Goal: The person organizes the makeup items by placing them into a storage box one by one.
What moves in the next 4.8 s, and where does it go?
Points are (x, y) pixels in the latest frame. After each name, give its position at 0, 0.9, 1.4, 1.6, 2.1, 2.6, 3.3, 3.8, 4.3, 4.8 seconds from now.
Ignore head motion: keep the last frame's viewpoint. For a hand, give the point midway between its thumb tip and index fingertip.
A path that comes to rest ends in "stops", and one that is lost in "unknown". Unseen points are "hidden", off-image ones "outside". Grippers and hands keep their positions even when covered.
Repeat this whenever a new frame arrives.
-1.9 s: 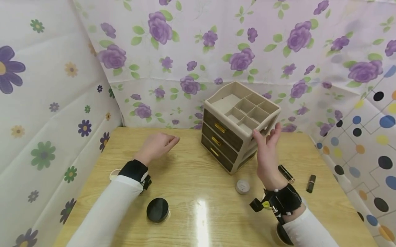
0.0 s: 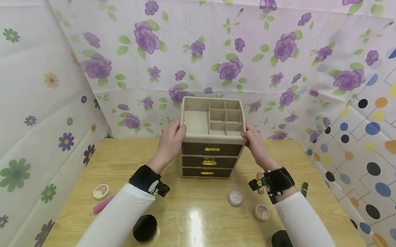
translucent drawer with gold handle: (212, 149) (212, 149) (211, 148) (211, 149) (212, 149) (212, 151) (213, 156) (212, 158) stops
right hand: (238, 125) (233, 153) (208, 150) (208, 149) (208, 150) (208, 153) (208, 161) (209, 165) (209, 166) (209, 169)

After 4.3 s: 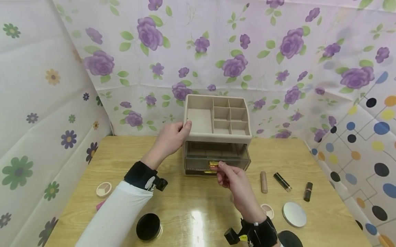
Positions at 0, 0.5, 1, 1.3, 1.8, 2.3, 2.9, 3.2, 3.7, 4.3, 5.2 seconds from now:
right hand: (213, 165) (213, 169) (213, 170) (212, 171) (232, 185) (280, 181) (292, 191) (294, 193) (295, 195) (305, 183) (303, 189)

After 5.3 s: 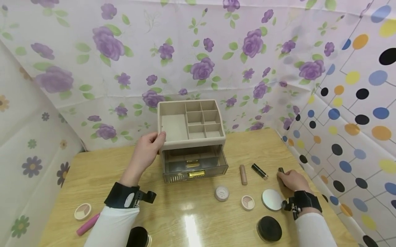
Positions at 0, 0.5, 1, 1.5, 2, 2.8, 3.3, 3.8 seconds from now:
black lipstick with pink band: (282, 174) (283, 178) (285, 178) (278, 158) (232, 146) (187, 158) (180, 164) (171, 166)
right hand: (278, 176) (279, 176) (280, 174) (272, 154) (228, 141) (181, 155) (175, 160) (167, 161)

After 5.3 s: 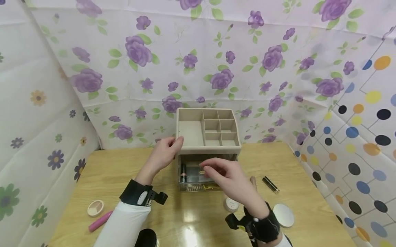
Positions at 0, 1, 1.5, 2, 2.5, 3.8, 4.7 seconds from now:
black lipstick with gold trim: (270, 185) (270, 185) (269, 180) (269, 180) (269, 179) (272, 181) (275, 178)
right hand: (201, 166) (269, 171) (266, 178) (264, 180) (266, 181) (267, 181) (269, 177)

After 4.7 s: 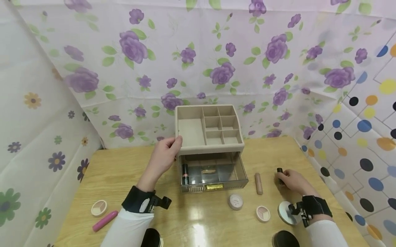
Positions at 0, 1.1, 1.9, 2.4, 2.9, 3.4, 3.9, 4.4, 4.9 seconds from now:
black lipstick with gold trim: (280, 176) (270, 163) (258, 156) (242, 158) (226, 163) (211, 168) (198, 169) (192, 173) (190, 175)
right hand: (274, 175) (265, 155) (253, 149) (237, 150) (219, 157) (203, 161) (191, 164) stops

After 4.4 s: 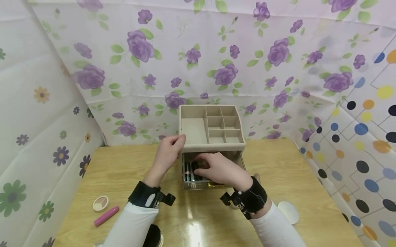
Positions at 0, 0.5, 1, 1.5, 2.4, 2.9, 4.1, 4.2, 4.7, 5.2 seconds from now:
right hand: (191, 165) (191, 162) (192, 160) (194, 159) (197, 160) (199, 160) (242, 158) (252, 160) (266, 176) (256, 173)

